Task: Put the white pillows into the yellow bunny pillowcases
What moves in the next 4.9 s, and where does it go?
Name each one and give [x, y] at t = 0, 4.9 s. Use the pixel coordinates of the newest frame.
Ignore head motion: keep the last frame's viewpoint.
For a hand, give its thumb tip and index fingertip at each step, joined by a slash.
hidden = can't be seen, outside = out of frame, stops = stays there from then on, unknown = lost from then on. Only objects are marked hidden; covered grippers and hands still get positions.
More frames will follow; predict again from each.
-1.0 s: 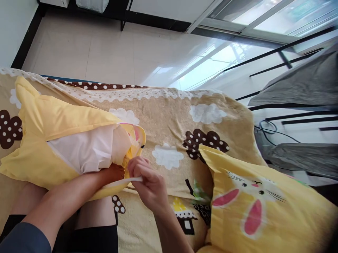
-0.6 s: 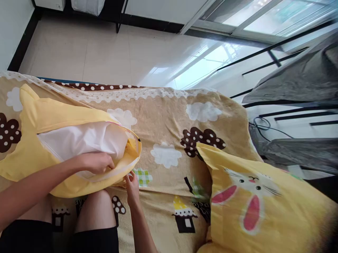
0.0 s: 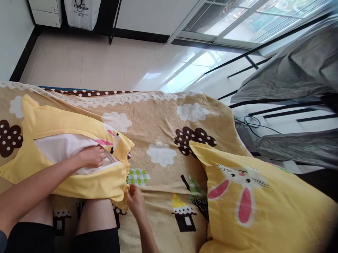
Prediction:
yellow bunny pillowcase: [69, 141] [81, 162]
white pillow: [71, 150] [72, 163]
left hand: [101, 160]/[102, 158] [24, 128]/[24, 132]
right hand: [127, 185]/[129, 185] [133, 153]/[131, 156]

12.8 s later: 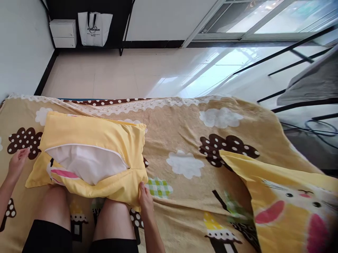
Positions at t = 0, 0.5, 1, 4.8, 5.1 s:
yellow bunny pillowcase: [92, 149] [92, 155] [94, 161] [105, 153] [105, 153]
right hand: [140, 181]/[134, 186] [150, 185]/[148, 193] [138, 147]/[136, 156] [170, 161]/[166, 162] [107, 147]/[107, 136]

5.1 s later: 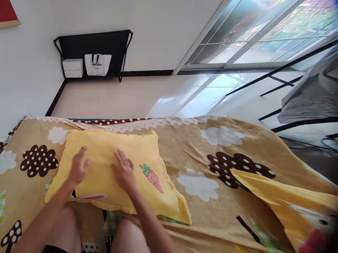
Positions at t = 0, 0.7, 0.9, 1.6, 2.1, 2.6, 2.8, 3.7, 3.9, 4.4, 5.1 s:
yellow bunny pillowcase: [114, 171] [114, 171] [114, 171] [114, 171] [114, 171] [114, 171] [114, 171] [114, 171] [114, 171] [110, 173] [123, 178]
left hand: [87, 160]/[87, 150] [80, 155]/[80, 145] [109, 144]/[112, 137] [83, 143]/[80, 137] [82, 145]/[80, 139] [83, 145]/[80, 137] [82, 144]/[80, 136] [81, 140]/[78, 135] [86, 140]/[83, 134] [57, 168]/[53, 167] [88, 143]/[87, 138]
right hand: [117, 164]/[116, 153] [145, 165]/[147, 156] [113, 146]/[112, 139] [147, 150]/[152, 145] [105, 146]/[104, 137] [136, 162]/[136, 151] [137, 161]/[137, 150] [134, 150]/[134, 144] [135, 149]/[135, 141] [175, 190]/[176, 187] [143, 163]/[151, 157]

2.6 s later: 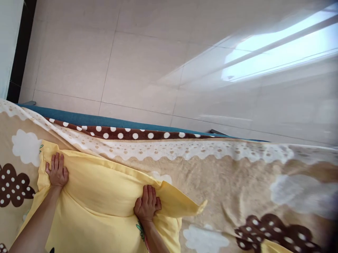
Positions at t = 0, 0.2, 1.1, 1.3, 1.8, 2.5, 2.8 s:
yellow bunny pillowcase: [103, 211] [103, 211] [103, 211] [103, 211] [101, 207] [114, 225] [119, 206]
left hand: [65, 167]/[61, 155] [65, 166]/[60, 154] [63, 162]/[59, 149] [65, 181]/[62, 165] [28, 211]/[28, 197] [67, 198]/[66, 180] [104, 137]/[95, 124]
right hand: [139, 197]/[145, 187] [140, 195]/[146, 185] [142, 188]/[146, 176] [146, 220]/[151, 204] outside/[178, 242] [150, 230]/[166, 221] [138, 193]/[148, 190]

